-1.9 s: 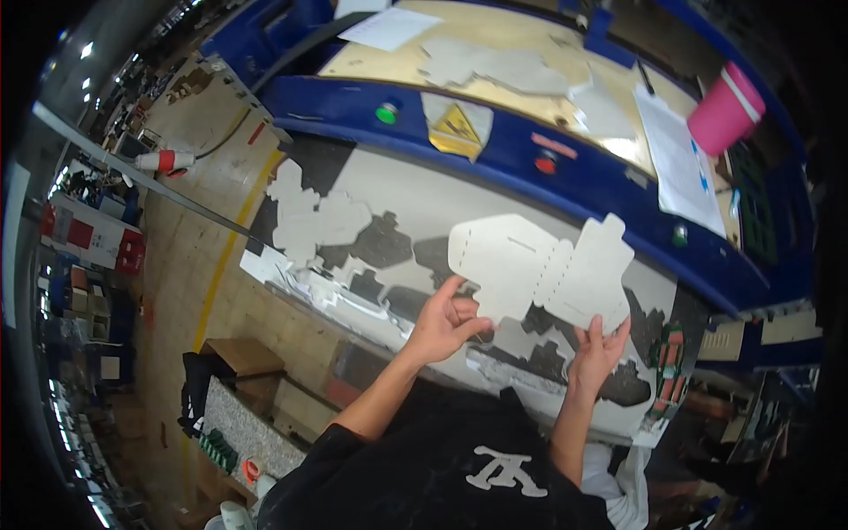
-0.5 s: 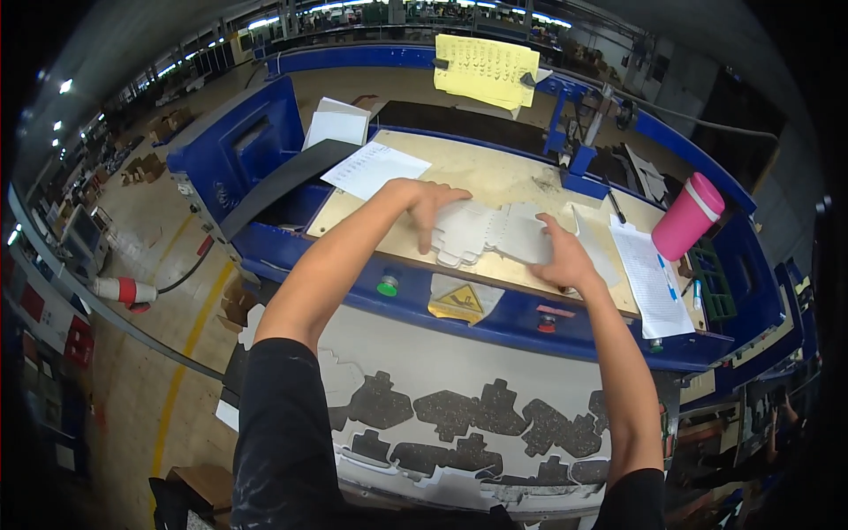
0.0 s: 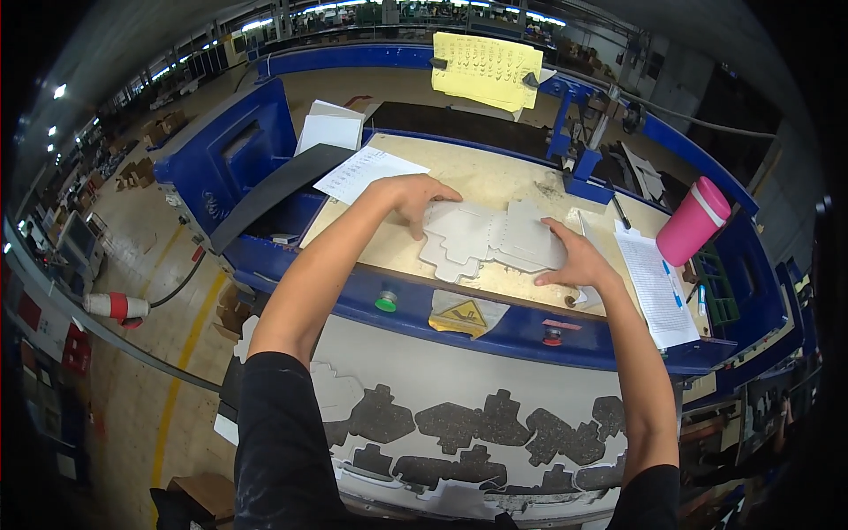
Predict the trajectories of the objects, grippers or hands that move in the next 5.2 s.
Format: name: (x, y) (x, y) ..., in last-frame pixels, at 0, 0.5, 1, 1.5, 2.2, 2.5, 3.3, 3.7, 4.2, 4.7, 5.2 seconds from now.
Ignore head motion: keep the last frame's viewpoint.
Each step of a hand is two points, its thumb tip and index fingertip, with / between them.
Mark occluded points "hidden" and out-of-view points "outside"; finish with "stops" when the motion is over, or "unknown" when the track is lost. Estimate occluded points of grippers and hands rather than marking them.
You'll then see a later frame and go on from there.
grey die-cut cardboard blanks: (492, 236) (488, 239) (487, 237) (500, 227) (495, 209) (503, 226) (484, 241) stops
grey die-cut cardboard blanks: (335, 392) (335, 392) (335, 392) (335, 392) (335, 392) (335, 392) (335, 392) (335, 392) (335, 392) (335, 392) (317, 396)
left hand: (408, 243)/(457, 196) (409, 253)/(463, 195) (411, 249)/(453, 189) (424, 227)/(466, 179) (483, 203)/(487, 182) (485, 213)/(497, 191) (408, 236)/(453, 198) (404, 228)/(435, 174) (469, 504)/(467, 496) (475, 495)/(467, 485) (307, 407)/(281, 372)
right hand: (541, 286)/(544, 215) (542, 284)/(539, 228) (539, 283)/(547, 221) (551, 277)/(547, 218) (594, 229)/(566, 200) (538, 249)/(542, 251) (546, 281)/(531, 217) (529, 360)/(552, 319) (642, 421)/(669, 409) (650, 428)/(668, 404) (570, 472)/(585, 455)

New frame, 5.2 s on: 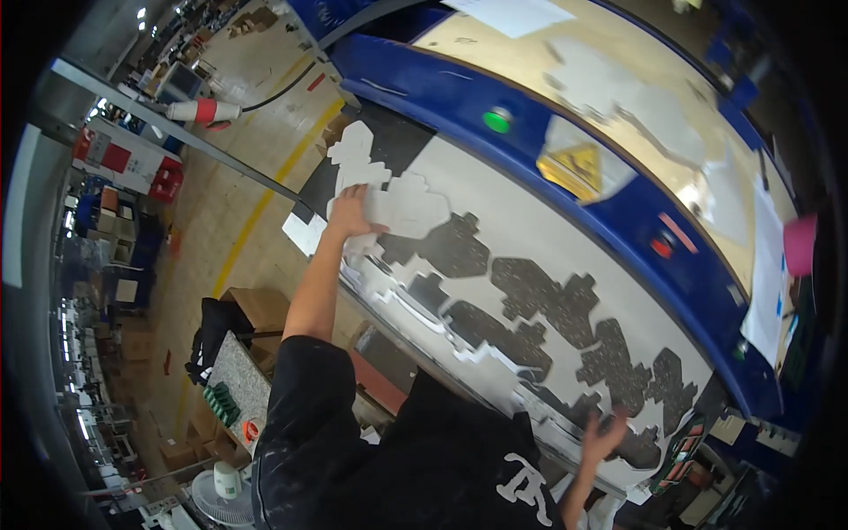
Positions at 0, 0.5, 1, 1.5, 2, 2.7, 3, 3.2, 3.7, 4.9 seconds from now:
grey die-cut cardboard blanks: (395, 212) (373, 201) (408, 219) (402, 257) (408, 267) (434, 253) (449, 259) (458, 276) (446, 282) (433, 260)
grey die-cut cardboard blank: (355, 159) (355, 159) (355, 159) (355, 159) (355, 159) (355, 159) (355, 159) (355, 159) (364, 169) (415, 240)
left hand: (382, 225)/(366, 183) (384, 223)/(373, 201) (405, 249)/(416, 213) (413, 256)/(411, 210) (411, 261)/(417, 220) (396, 257)/(396, 256) (406, 265)/(413, 275) (401, 296)/(388, 299) (375, 200)/(352, 192) (424, 223)/(421, 184)
right hand: (595, 416)/(617, 407) (502, 385)/(518, 373) (429, 240)/(460, 228) (477, 261)/(464, 256) (472, 258)/(454, 258) (504, 294)/(486, 270) (460, 269)/(481, 269) (476, 282)/(493, 283) (441, 283)/(451, 276) (437, 286)/(457, 264)

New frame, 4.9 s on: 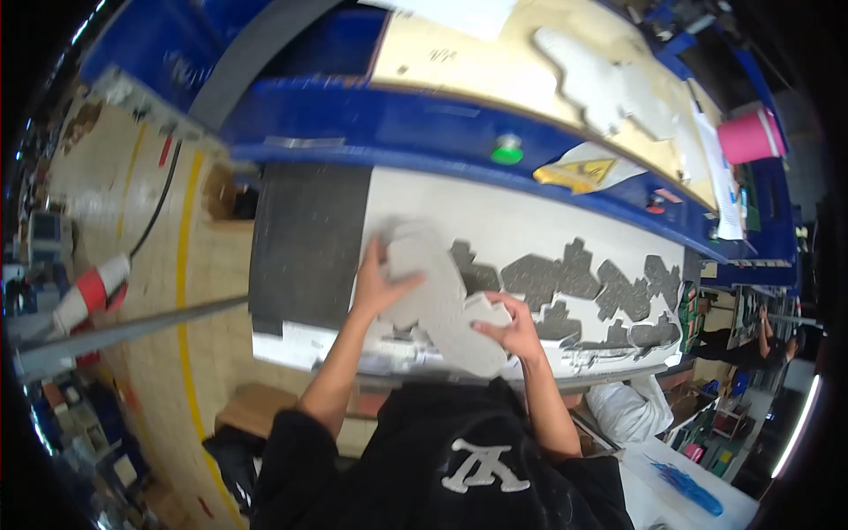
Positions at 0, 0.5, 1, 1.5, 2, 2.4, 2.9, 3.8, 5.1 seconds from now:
grey die-cut cardboard blanks: (437, 298) (461, 305) (544, 266) (603, 75) (598, 90) (606, 93) (616, 96) (617, 84) (617, 84)
grey die-cut cardboard blank: (435, 302) (461, 310) (545, 270) (590, 77) (590, 92) (597, 95) hidden hidden hidden
green and orange cutting die: (690, 313) (690, 313) (690, 313) (690, 313) (690, 313) (690, 313) (690, 313) (690, 293) (635, 275)
left hand: (420, 274)/(387, 232) (418, 305)/(410, 279) (495, 285)/(488, 235) (555, 39)/outside (503, 67)/(546, 24) (523, 73)/(570, 42) (520, 57)/(577, 17) (467, 369)/(467, 358) (464, 367)/(472, 355)
right hand: (473, 328)/(478, 296) (516, 352)/(541, 285) (585, 314)/(633, 258) (648, 154)/(666, 93) (650, 153)/(645, 83) (656, 156)/(646, 80) (658, 151)/(660, 82) (681, 286)/(695, 303) (619, 299)/(637, 284)

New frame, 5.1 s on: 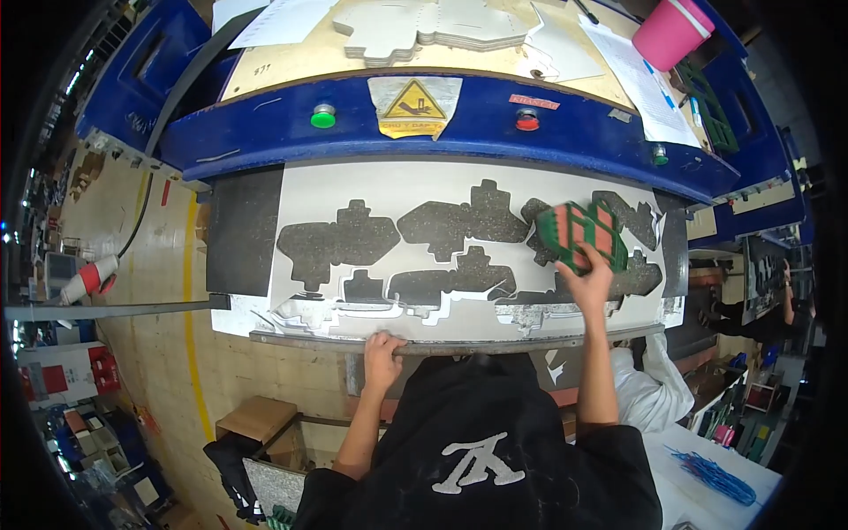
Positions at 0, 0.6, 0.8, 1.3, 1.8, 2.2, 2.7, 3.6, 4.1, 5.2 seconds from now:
green and orange cutting die: (580, 236) (531, 172) (535, 170) (541, 226) stops
large grey cardboard sheet with cutouts: (457, 238) (457, 238) (457, 238) (466, 246) (461, 244) (453, 245) (455, 244) (457, 243) (455, 245) (429, 251)
bunch of white and grey cardboard scraps: hidden hidden hidden hidden hidden (450, 304) (466, 315) (474, 323) (465, 334) (413, 334)
left hand: (398, 357)/(403, 343) (397, 317)/(389, 310) (373, 237)/(361, 237) (370, 208)/(370, 222) (369, 223)/(365, 236) (367, 260)/(365, 276) (358, 275)/(351, 290) (260, 318)/(261, 319) (271, 321)/(264, 325) (303, 335)/(295, 339)
right hand: (559, 265)/(580, 245) (498, 190)/(518, 174) (541, 191)/(562, 182) (585, 204)/(585, 215) (576, 222)/(590, 227) (577, 256)/(592, 261) (604, 276)/(607, 274) (681, 287)/(680, 305) (656, 329)/(669, 321) (494, 305)/(504, 285)

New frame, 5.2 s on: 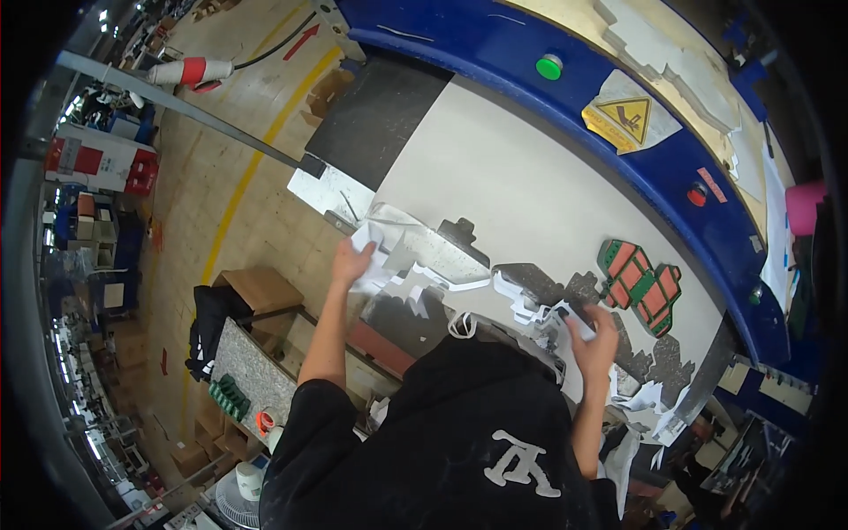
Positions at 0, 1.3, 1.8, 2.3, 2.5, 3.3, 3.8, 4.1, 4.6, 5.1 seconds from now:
bunch of white and grey cardboard scraps: (484, 302) (416, 298) (425, 290) (360, 325) (374, 307) (580, 326) (511, 342) (534, 355) (496, 315) (498, 329)
left hand: (376, 240)/(362, 239) (378, 237)/(364, 251) (388, 269)/(387, 273) (328, 329)/(322, 306) (338, 272)/(339, 235) (534, 336)/(552, 285) (506, 327)/(507, 301) (472, 281)/(484, 268) (473, 284)/(482, 278) (467, 281)/(468, 279)
right hand: (569, 322)/(587, 311) (409, 227)/(391, 186) (410, 217)/(395, 182) (363, 263)/(353, 243) (413, 349)/(384, 314) (655, 315)/(641, 293) (501, 361)/(505, 327) (525, 340)/(527, 322) (506, 325)/(518, 289) (500, 318)/(520, 318)

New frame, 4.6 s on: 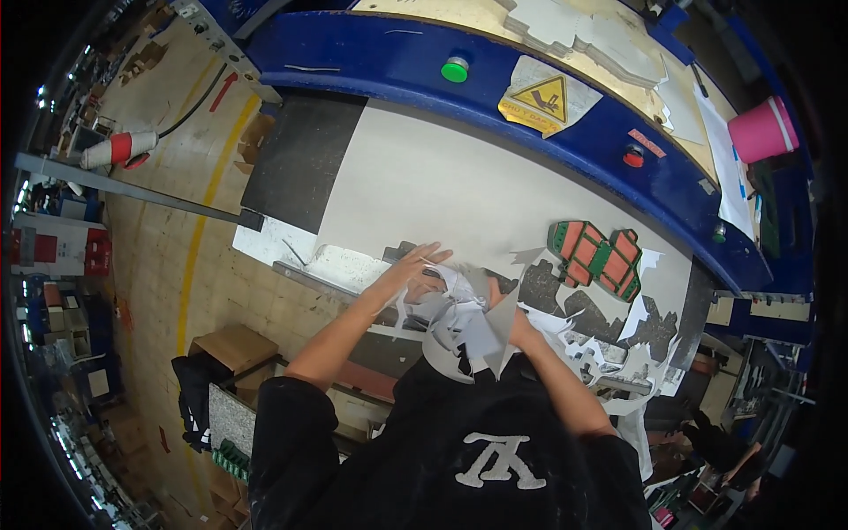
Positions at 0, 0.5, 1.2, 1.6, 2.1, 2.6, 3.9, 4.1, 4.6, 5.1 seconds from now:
bunch of white and grey cardboard scraps: (464, 318) (470, 330) (441, 301) (430, 291) (646, 341) (655, 525) (630, 433) (633, 455) (666, 473) (678, 432)
left hand: (433, 294)/(441, 286) (427, 292)/(428, 290) (418, 244)/(447, 221) (419, 238)/(443, 218) (417, 275)/(446, 214) (459, 273)/(472, 237) (598, 306)/(616, 283) (650, 315)/(654, 307) (734, 385)/(735, 371) (723, 396)/(728, 390)
right hand: (475, 325)/(478, 288) (469, 320)/(488, 314) (445, 293)/(451, 280) (428, 286)/(431, 268) (630, 361)/(640, 341) (693, 497)/(700, 490) (651, 448)/(650, 443) (635, 474)/(634, 470) (663, 465)/(662, 455) (667, 439)/(662, 433)

